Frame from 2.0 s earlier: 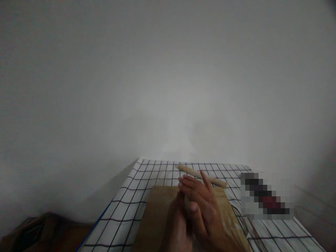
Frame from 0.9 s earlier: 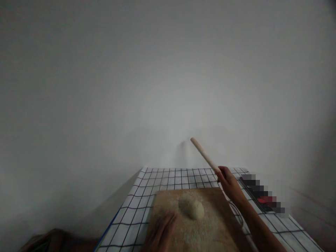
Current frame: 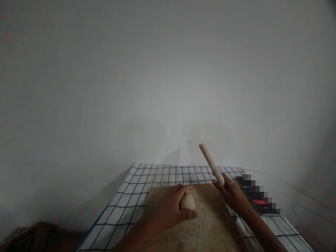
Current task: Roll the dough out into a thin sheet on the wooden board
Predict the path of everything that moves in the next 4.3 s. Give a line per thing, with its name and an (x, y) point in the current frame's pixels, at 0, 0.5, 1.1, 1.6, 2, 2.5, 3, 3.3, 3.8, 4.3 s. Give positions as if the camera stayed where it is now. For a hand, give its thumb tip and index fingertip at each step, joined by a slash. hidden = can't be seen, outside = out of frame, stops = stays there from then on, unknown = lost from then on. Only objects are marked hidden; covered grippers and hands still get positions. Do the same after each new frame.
wooden rolling pin: (213, 167) (195, 181) (186, 197) (185, 201) (188, 204) (190, 212) (188, 211) (190, 212) (190, 221) (191, 211)
left hand: (197, 213)/(195, 193) (183, 178)/(187, 178) (176, 183)/(168, 201) (171, 190)/(170, 201) (171, 201)/(177, 190) (172, 209)/(179, 196) (171, 200)/(176, 186) (173, 205)/(178, 186) (172, 216)/(178, 196) (175, 207)/(181, 188)
right hand: (215, 181)/(216, 182) (207, 200)/(209, 200) (202, 190)/(207, 196) (199, 183)/(193, 187) (200, 188)/(194, 188) (208, 201)/(202, 188) (207, 197)/(199, 188) (210, 205)/(203, 190) (210, 214)/(202, 200) (205, 197)/(198, 185)

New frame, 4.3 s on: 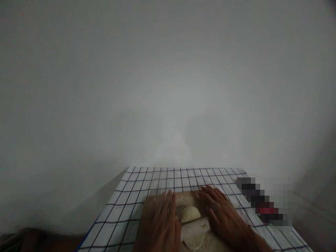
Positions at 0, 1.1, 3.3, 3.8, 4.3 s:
wooden rolling pin: (193, 228) (197, 222) (195, 217) (204, 227) (197, 210)
left hand: (174, 222)/(181, 200) (176, 222)/(180, 202) (177, 216)/(181, 201) (188, 223)/(192, 204) unknown
right hand: (208, 209)/(199, 194) (204, 198)/(194, 187) (195, 185)/(194, 189) (213, 205)/(204, 193) (204, 189)/(204, 190)

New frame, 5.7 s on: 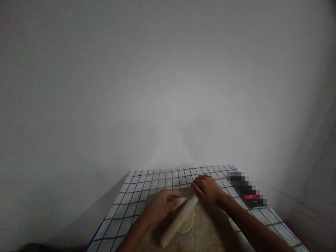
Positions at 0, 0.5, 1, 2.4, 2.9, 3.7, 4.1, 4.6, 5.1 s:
wooden rolling pin: (183, 215) (188, 217) (182, 208) (189, 215) (189, 211) (189, 211) (194, 221) (189, 209) (194, 222)
left hand: (178, 197)/(181, 197) (179, 215)/(174, 194) (169, 213)/(172, 200) (179, 222)/(182, 200) (176, 207)/(177, 191) (179, 205)/(177, 188) (183, 223)/(186, 202) (178, 204)/(176, 188) (187, 224)/(186, 203)
right hand: (193, 185)/(195, 190) (190, 191)/(186, 192) (188, 188)/(185, 189) (197, 199)/(191, 190) (193, 191)/(189, 186) (196, 193)/(192, 187) (204, 210)/(198, 194) (192, 188)/(189, 182) (204, 212)/(198, 198)

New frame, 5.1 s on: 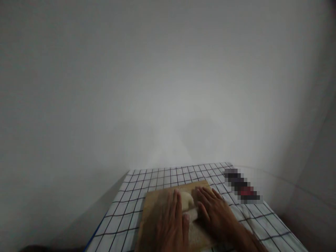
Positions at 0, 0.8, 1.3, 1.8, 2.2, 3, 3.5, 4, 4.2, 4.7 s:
wooden rolling pin: (190, 215) (187, 200) (191, 208) (186, 202) (187, 199) (188, 206) (189, 210) (191, 214) (189, 202) (191, 213)
right hand: (200, 205)/(194, 193) (190, 183)/(192, 186) (198, 193)/(191, 185) (190, 182)/(191, 187) (188, 183)/(183, 178) (192, 188)/(187, 182) (198, 198)/(194, 189) (202, 208)/(196, 196) (192, 185)/(189, 180) (202, 204)/(197, 191)

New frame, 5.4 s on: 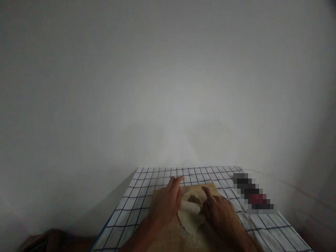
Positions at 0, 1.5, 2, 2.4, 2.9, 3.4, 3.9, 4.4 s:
wooden rolling pin: (191, 207) (186, 223) (191, 216) (190, 199) (187, 205) (182, 219) (180, 219) (186, 205)
left hand: (178, 189)/(184, 182) (174, 233)/(176, 210) (180, 200)/(182, 199) (183, 185)/(186, 179) (180, 193)/(183, 184) (172, 217)/(178, 200) (174, 188)/(176, 189) (182, 179)/(185, 180)
right hand: (207, 203)/(203, 191) (201, 208)/(195, 194) (204, 199)/(200, 190) (204, 197)/(200, 188) (202, 208)/(195, 199) (197, 231)/(193, 211) (194, 211)/(192, 201) (202, 206)/(195, 192)

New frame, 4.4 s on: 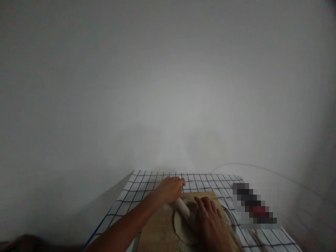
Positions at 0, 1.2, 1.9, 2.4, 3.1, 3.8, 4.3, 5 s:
wooden rolling pin: (186, 213) (175, 229) (186, 204) (185, 207) (181, 213) (182, 233) (184, 205) (180, 211)
left hand: (183, 185)/(186, 186) (164, 222)/(170, 215) (183, 183)/(181, 187) (176, 191)/(182, 189) (170, 203)/(176, 195) (168, 233)/(171, 231) (182, 184)/(181, 185) (171, 197)/(177, 193)
right hand: (204, 215)/(196, 200) (191, 228)/(191, 210) (203, 209)/(198, 197) (198, 206)/(195, 192) (197, 207)/(193, 196) (200, 221)/(194, 206) (203, 209)/(197, 196) (198, 211)/(193, 205)

